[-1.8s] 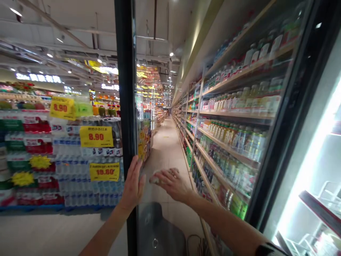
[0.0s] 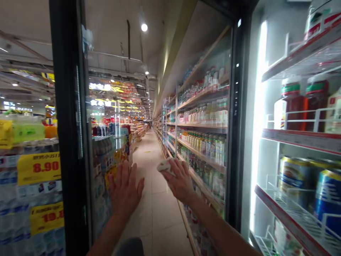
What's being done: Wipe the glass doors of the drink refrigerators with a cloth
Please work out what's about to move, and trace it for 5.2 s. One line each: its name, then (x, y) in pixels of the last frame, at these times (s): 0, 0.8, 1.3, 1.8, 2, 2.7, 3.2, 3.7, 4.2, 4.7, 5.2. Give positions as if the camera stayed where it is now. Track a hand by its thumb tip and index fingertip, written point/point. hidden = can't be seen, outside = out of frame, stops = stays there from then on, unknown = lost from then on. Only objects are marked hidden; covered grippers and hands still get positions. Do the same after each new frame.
pale wiping cloth: (167, 166) (224, 146) (215, 141) (219, 138) (168, 152) (209, 136) (149, 149) (122, 144) (118, 137) (110, 122) (113, 130)
black-framed glass refrigerator door: (160, 142) (165, 145) (166, 143) (165, 144) (165, 145) (165, 144) (165, 145) (170, 144) (175, 144) (175, 146) (171, 145)
left hand: (141, 177)/(135, 165) (141, 176)/(136, 164) (137, 157)/(132, 141) (137, 156)/(133, 141) (137, 156)/(133, 141) (137, 156)/(132, 141) (147, 159)/(143, 140) (128, 151)/(130, 138) (121, 142)/(126, 130) (125, 136)/(128, 121) (128, 142)/(132, 127)
right hand: (177, 173)/(171, 165) (215, 150)/(218, 140) (205, 148)/(206, 137) (210, 143)/(212, 133) (176, 158)/(170, 151) (202, 142)/(202, 132) (145, 162)/(141, 146) (179, 140)/(179, 127) (179, 141)/(179, 130) stops

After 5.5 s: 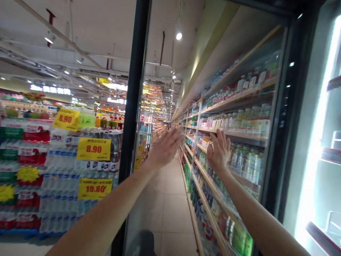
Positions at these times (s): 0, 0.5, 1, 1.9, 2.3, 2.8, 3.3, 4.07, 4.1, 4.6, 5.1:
pale wiping cloth: (172, 137) (166, 116) (173, 101) (175, 87) (172, 111) (151, 116) (157, 128) (165, 125) (160, 123) (158, 131) (162, 143)
left hand: (176, 146)/(183, 135) (174, 127)/(179, 118) (183, 114)/(186, 104) (185, 98)/(186, 87) (179, 120)/(183, 110) (164, 123)/(166, 110) (165, 140)/(165, 127) (172, 139)/(176, 126) (170, 136)/(172, 122) (165, 146)/(169, 133) (169, 156)/(175, 144)
right hand: (209, 144)/(209, 133) (210, 145)/(209, 134) (212, 145)/(213, 133) (212, 145)/(215, 133) (215, 127)/(219, 115) (216, 128)/(220, 116) stops

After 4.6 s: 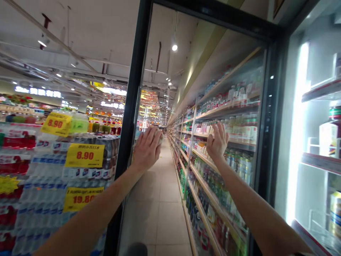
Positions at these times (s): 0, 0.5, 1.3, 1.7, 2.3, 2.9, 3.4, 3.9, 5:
pale wiping cloth: (155, 137) (159, 149) (157, 131) (160, 131) (175, 142) (170, 145) (171, 139) (173, 147) (170, 182)
black-framed glass refrigerator door: (193, 153) (193, 151) (192, 151) (192, 149) (193, 150) (193, 150) (190, 150) (190, 151) (185, 155)
left hand: (162, 152)/(166, 139) (166, 162)/(172, 150) (164, 142)/(165, 128) (168, 142)/(170, 129) (178, 150)/(183, 138) (172, 153)/(177, 141) (177, 151)/(182, 138) (178, 158)/(184, 145) (163, 182)/(167, 166)
right hand: (211, 135)/(212, 126) (211, 135)/(212, 125) (212, 136)/(212, 126) (212, 136)/(212, 126) (212, 136)/(212, 126) (212, 136)/(212, 126) (213, 136)/(211, 126) (215, 138)/(213, 128) (174, 196)/(172, 183)

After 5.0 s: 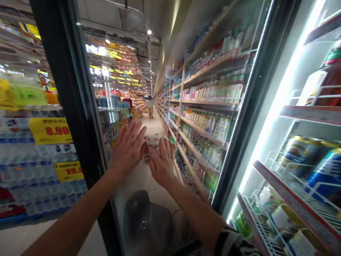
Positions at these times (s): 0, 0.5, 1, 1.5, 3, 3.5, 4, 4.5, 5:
pale wiping cloth: (155, 146) (168, 161) (173, 166) (189, 158) (208, 153) (203, 143) (158, 148) (144, 156) (155, 156)
black-framed glass refrigerator door: (168, 117) (170, 119) (171, 119) (172, 118) (172, 121) (171, 120) (176, 122) stops
left hand: (146, 146)/(147, 130) (144, 165)/(142, 154) (145, 165)/(142, 153) (143, 165)/(142, 154) (144, 165)/(141, 153) (143, 163)/(141, 152) (124, 169)/(127, 157) (126, 169)/(129, 157) (142, 159)/(140, 146)
right hand: (160, 157)/(157, 146) (172, 170)/(170, 158) (179, 173)/(176, 163) (188, 166)/(188, 156) (202, 162)/(203, 152) (191, 155)/(193, 144) (156, 168)/(151, 158) (146, 173)/(139, 166) (156, 165)/(150, 157)

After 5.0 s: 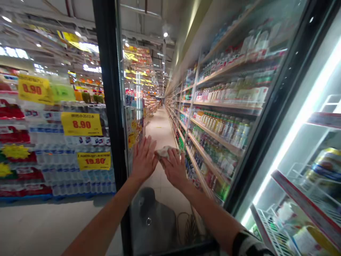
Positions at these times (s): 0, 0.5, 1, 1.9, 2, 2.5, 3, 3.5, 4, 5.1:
pale wiping cloth: (167, 154) (177, 147) (192, 138) (215, 138) (233, 133) (207, 144) (216, 134) (227, 129) (209, 128) (229, 128)
black-framed glass refrigerator door: (190, 121) (190, 118) (188, 113) (189, 114) (189, 114) (191, 114) (189, 114) (188, 113) (190, 115) (191, 114)
left hand: (155, 156)/(155, 143) (157, 154)/(157, 142) (154, 152)/(156, 141) (154, 152)/(155, 141) (155, 151)/(157, 139) (165, 146)/(162, 133) (162, 144)/(161, 131) (163, 143)/(161, 131) (160, 142)/(161, 130) (161, 139)/(161, 127)
right hand: (168, 162)/(163, 154) (183, 154)/(178, 144) (191, 150)/(189, 139) (210, 147)/(208, 138) (224, 142)/(227, 134) (209, 151)/(206, 143) (208, 143)/(208, 133) (211, 139)/(214, 127) (206, 139)/(205, 128) (221, 138)/(223, 128)

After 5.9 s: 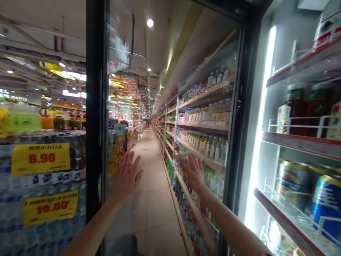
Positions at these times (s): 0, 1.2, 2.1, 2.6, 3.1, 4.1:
pale wiping cloth: (185, 159) (122, 167) (181, 142) (193, 150) (181, 145) (157, 136)
left hand: (140, 169)/(140, 156) (103, 182)/(102, 166) (138, 152)/(136, 138) (139, 151)/(136, 137) (139, 151)/(136, 136) (167, 137)/(167, 126)
right hand: (188, 166)/(183, 157) (124, 182)/(114, 175) (182, 153)/(179, 143) (197, 158)/(193, 150) (188, 151)/(182, 143) (188, 137)/(189, 126)

